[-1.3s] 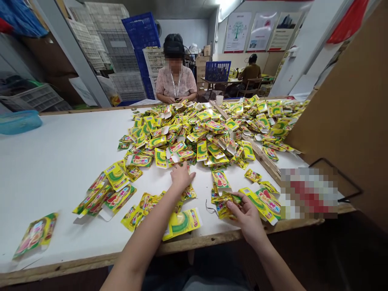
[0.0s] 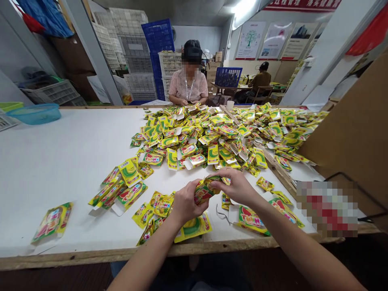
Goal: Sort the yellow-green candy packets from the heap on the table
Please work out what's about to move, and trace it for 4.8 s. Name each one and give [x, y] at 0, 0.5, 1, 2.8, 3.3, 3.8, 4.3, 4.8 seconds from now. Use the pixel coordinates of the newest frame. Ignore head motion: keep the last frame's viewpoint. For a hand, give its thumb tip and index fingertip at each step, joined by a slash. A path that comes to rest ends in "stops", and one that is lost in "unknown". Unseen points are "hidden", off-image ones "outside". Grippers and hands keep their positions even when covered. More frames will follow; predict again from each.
yellow-green candy box: [203, 192] [202, 190] [201, 188] [278, 122] hidden hidden hidden hidden
small yellow candy sachet: [198, 196] [198, 196] [198, 196] [198, 196] [200, 193] [190, 181] [196, 184] [216, 169]
small green candy sachet: hidden hidden hidden hidden [202, 166] [202, 174] [198, 180] [221, 164]
left hand: [205, 199]/[203, 181] [210, 198]/[203, 183] [204, 196]/[198, 181] [183, 174]/[181, 170] [200, 199]/[199, 189] [193, 183]/[191, 181] [192, 178]/[189, 183] [187, 160]/[186, 162]
right hand: [210, 182]/[208, 180] [209, 180]/[208, 170] [206, 182]/[204, 180] [267, 134]/[261, 137] [199, 170]/[198, 167] [197, 175]/[201, 168] [194, 181]/[193, 180] [215, 169]/[214, 165]

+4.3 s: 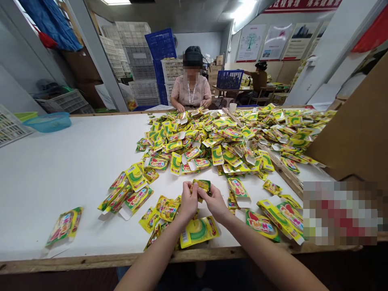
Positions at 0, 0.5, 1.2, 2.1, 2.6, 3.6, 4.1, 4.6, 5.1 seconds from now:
yellow-green candy box: [199, 164] [197, 161] [194, 191] [195, 194] [194, 193] hidden hidden hidden hidden
small yellow candy sachet: [201, 188] [225, 172] [204, 222] [202, 183] hidden hidden hidden hidden hidden
small green candy sachet: [203, 184] [226, 168] [205, 218] [204, 180] hidden hidden hidden hidden hidden
yellow candy box with green swirl: [176, 163] [176, 163] [176, 163] [176, 163] [176, 163] [176, 163] [176, 163] [176, 163] [153, 185]
left hand: [197, 182]/[195, 187] [191, 164]/[191, 167] [208, 201]/[200, 191] [204, 199]/[195, 188] [203, 198]/[194, 189] [198, 191]/[193, 183] [194, 190]/[191, 185] [193, 188]/[193, 179] [182, 185]/[176, 175]
right hand: [200, 185]/[198, 184] [220, 173]/[219, 169] [206, 225]/[198, 228] [202, 187]/[201, 182] [194, 202]/[197, 205] [251, 158]/[248, 155] [204, 162]/[208, 151] [194, 156]/[196, 154] [199, 177]/[204, 174]

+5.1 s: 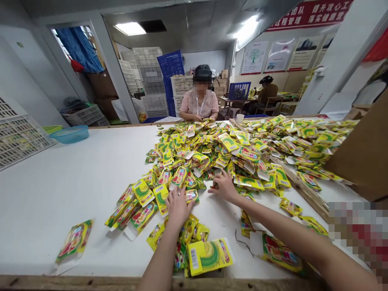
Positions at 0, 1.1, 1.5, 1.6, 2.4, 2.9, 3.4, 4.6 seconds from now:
yellow-green candy box: [190, 196] [190, 196] [190, 196] [190, 196] [205, 197] [189, 185] [207, 200] [209, 198]
small green candy sachet: [217, 179] [213, 206] [214, 221] [215, 221] [216, 216] [215, 210] [221, 194] hidden
small yellow candy sachet: hidden [186, 228] [207, 219] [207, 217] [212, 212] [211, 209] [218, 193] hidden
left hand: [191, 199]/[185, 188] [176, 214]/[181, 212] [205, 246]/[215, 242] [203, 243]/[213, 240] [190, 198]/[204, 189] [202, 188]/[191, 181] [206, 206]/[204, 192] [211, 199]/[204, 190]
right hand: [208, 191]/[213, 188] [209, 204]/[212, 201] [210, 215]/[207, 212] [210, 212]/[207, 214] [215, 210]/[210, 203] [214, 211]/[209, 205] [220, 199]/[217, 193] [219, 199]/[214, 199]

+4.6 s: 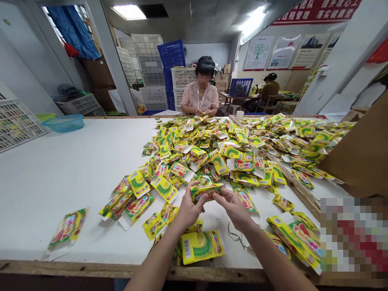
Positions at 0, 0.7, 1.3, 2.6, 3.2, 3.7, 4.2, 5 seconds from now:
yellow-green candy box: [180, 171] [180, 171] [180, 171] [180, 171] [207, 191] [207, 201] [209, 197] [205, 203]
small yellow candy sachet: [221, 188] [221, 188] [215, 194] [218, 190] [230, 184] [219, 195] [216, 188] hidden
small green candy sachet: hidden [201, 182] [197, 181] [217, 189] [229, 182] [220, 193] [216, 186] hidden
left hand: [206, 193]/[200, 184] [196, 186]/[192, 182] [208, 192]/[205, 185] [191, 182]/[195, 176] [207, 197]/[202, 184] [210, 205]/[206, 195] [211, 205]/[205, 190] [207, 209]/[206, 195]

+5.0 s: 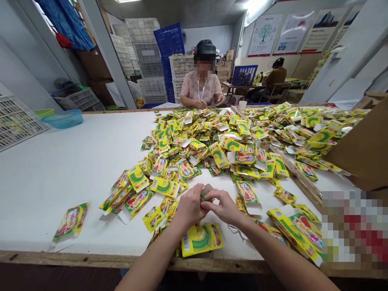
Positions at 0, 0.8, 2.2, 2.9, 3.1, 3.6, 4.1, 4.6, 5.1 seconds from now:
yellow-green candy box: [204, 196] [202, 185] [230, 176] hidden hidden hidden hidden hidden hidden
yellow-green candy box: [186, 169] [186, 169] [186, 169] [186, 169] [186, 169] [197, 188] [209, 208] stops
small yellow candy sachets: hidden hidden hidden hidden [180, 188] [169, 172] [198, 192] [198, 189] [200, 193]
left hand: [206, 203]/[205, 189] [199, 183]/[193, 179] [200, 185]/[197, 177] [183, 190]/[176, 183] [182, 194]/[176, 185] [173, 173]/[171, 172] [195, 180]/[194, 187] [190, 179]/[190, 186] [189, 183]/[189, 189]
right hand: [202, 202]/[201, 203] [209, 185]/[206, 181] [235, 173]/[240, 169] [193, 170]/[189, 167] [191, 176]/[190, 177] [204, 175]/[201, 174] [208, 192]/[200, 195] [202, 188]/[200, 184] [201, 188]/[199, 190]

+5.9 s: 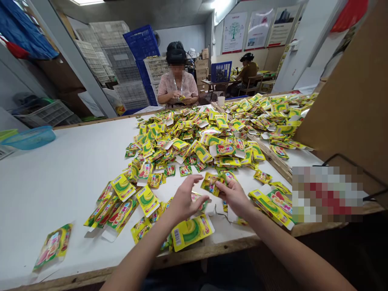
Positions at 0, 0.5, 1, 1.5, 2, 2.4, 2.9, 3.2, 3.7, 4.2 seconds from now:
yellow-green candy box: [199, 202] [197, 193] [195, 192] [189, 194] [186, 191] [187, 186] [186, 187] [226, 158] hidden hidden
small yellow candy sachets: [212, 184] [217, 173] [205, 179] [194, 180] [186, 177] hidden hidden hidden hidden hidden
small green candy sachet: [186, 171] [186, 171] [186, 171] [186, 171] [186, 171] [186, 171] [186, 171] [186, 171] [184, 171] [195, 179]
left hand: [207, 202]/[208, 185] [199, 198]/[195, 185] [197, 196]/[191, 183] [193, 195]/[184, 183] [192, 195]/[183, 183] [189, 192]/[179, 179] [184, 187]/[182, 187] [189, 190]/[188, 183] [172, 187]/[166, 183] [166, 184]/[163, 180]
right hand: [214, 182]/[214, 181] [219, 172]/[220, 175] [207, 181]/[207, 185] [191, 185]/[190, 186] [184, 179]/[187, 180] [184, 188]/[185, 187] [190, 188]/[194, 181] [230, 151]/[233, 151] [186, 171]/[181, 168] [192, 177]/[193, 179]

